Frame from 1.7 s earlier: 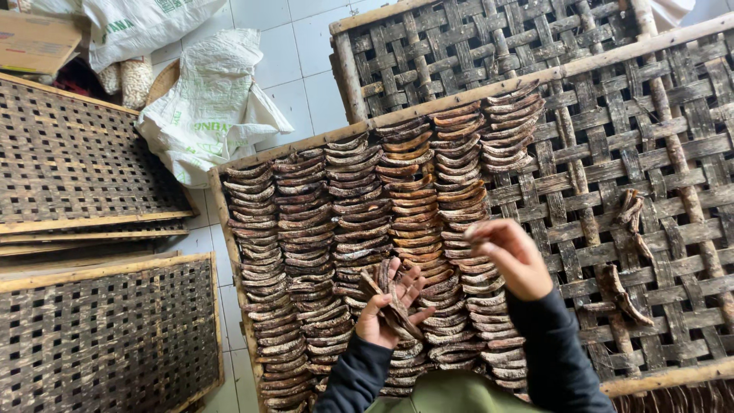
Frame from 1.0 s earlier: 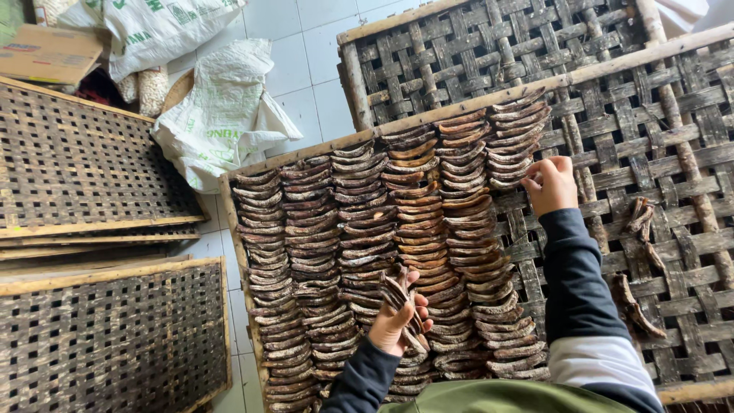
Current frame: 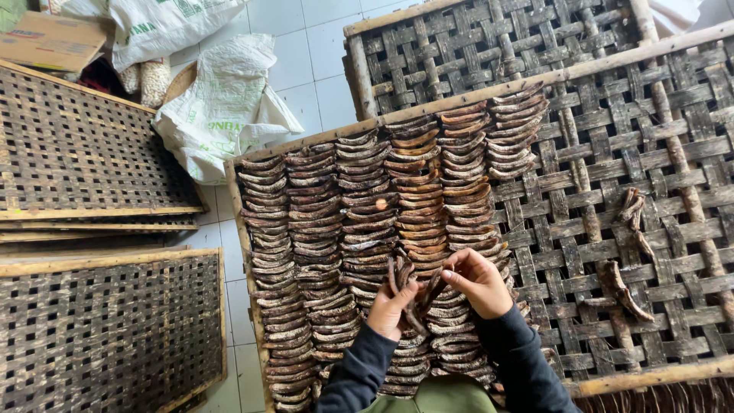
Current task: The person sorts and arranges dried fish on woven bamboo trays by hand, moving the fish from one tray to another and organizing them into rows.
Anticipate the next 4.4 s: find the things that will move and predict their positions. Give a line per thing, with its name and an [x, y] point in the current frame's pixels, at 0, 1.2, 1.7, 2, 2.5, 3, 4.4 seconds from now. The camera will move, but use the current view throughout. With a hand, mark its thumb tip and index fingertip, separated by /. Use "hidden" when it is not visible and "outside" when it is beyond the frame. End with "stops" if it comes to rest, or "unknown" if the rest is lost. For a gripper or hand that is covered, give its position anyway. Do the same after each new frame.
bunch of dried fish: [401, 293] [384, 290] [381, 289] [382, 288] [381, 290] [399, 288] [389, 289]
reddish-brown dried fish: [436, 287] [515, 183] [515, 183] [515, 183] [515, 183] [515, 183] hidden
curved dried fish: hidden [430, 251] [464, 235] [572, 210] [518, 193] [516, 194] [514, 181]
left hand: [415, 286]/[415, 277] [394, 285]/[388, 267] [391, 285]/[385, 267] [391, 284]/[386, 267] [391, 286]/[386, 271] [400, 283]/[401, 264] [394, 290]/[389, 272]
right hand: [443, 276]/[444, 266] [428, 263]/[442, 246] [473, 241]/[468, 232] [558, 202]/[564, 202] [523, 202]/[517, 191] [512, 197]/[515, 192] [514, 211]/[504, 200]

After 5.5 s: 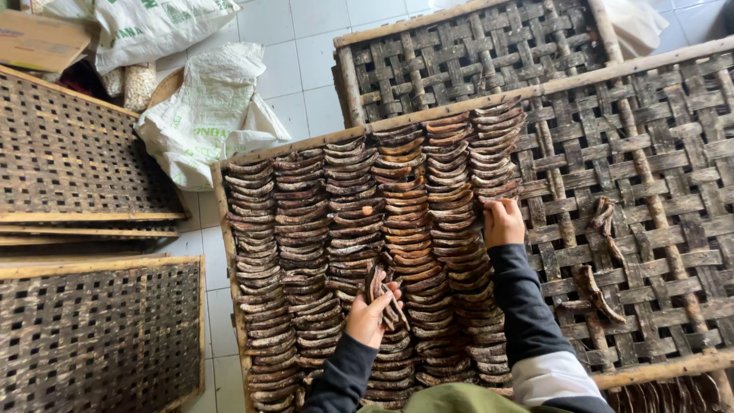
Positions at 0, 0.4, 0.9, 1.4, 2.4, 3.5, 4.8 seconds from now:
curved dried fish: hidden [407, 290] [494, 215] stops
curved dried fish: hidden hidden hidden hidden [479, 246] [501, 227] [501, 221]
left hand: [389, 293]/[385, 276] [398, 293]/[394, 280] [391, 293]/[389, 287] [398, 295]/[394, 289] [394, 295]/[396, 288] [387, 293]/[386, 282] [385, 285]/[389, 281]
right hand: [485, 209]/[489, 206] [411, 304]/[410, 284] [494, 222]/[492, 214] [493, 220]/[490, 211] [484, 260]/[484, 248] [513, 233]/[510, 222] [511, 242]/[515, 216]

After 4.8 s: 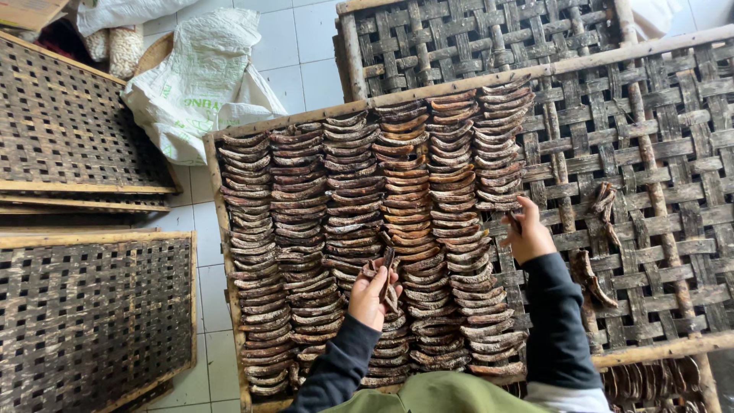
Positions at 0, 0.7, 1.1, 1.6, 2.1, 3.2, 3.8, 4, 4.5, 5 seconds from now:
bunch of dried fish: [384, 281] [386, 281] [400, 286] [388, 289] [387, 287] [408, 289] [399, 284] [387, 279] stops
slender dried fish: hidden hidden [411, 280] [492, 238] [508, 229] [514, 225] [514, 225] [514, 225] hidden hidden
thin curved dried fish: hidden hidden hidden hidden hidden hidden [452, 265] [508, 238] [521, 229] [512, 227]
left hand: [382, 269]/[386, 265] [383, 270]/[387, 265] [405, 284]/[407, 273] [393, 287]/[395, 267] [391, 284]/[391, 264] [408, 287]/[409, 268] [411, 283]/[409, 270] [391, 280]/[391, 261] [389, 286]/[387, 260] [390, 289]/[388, 263]
right hand: [512, 229]/[517, 203] [513, 224]/[514, 216] [479, 244]/[480, 234] [510, 245]/[516, 236] [499, 237]/[503, 232] [502, 249]/[509, 237] [458, 275]/[456, 271] [522, 238]/[526, 235] [524, 221]/[538, 218] [525, 222]/[534, 226]

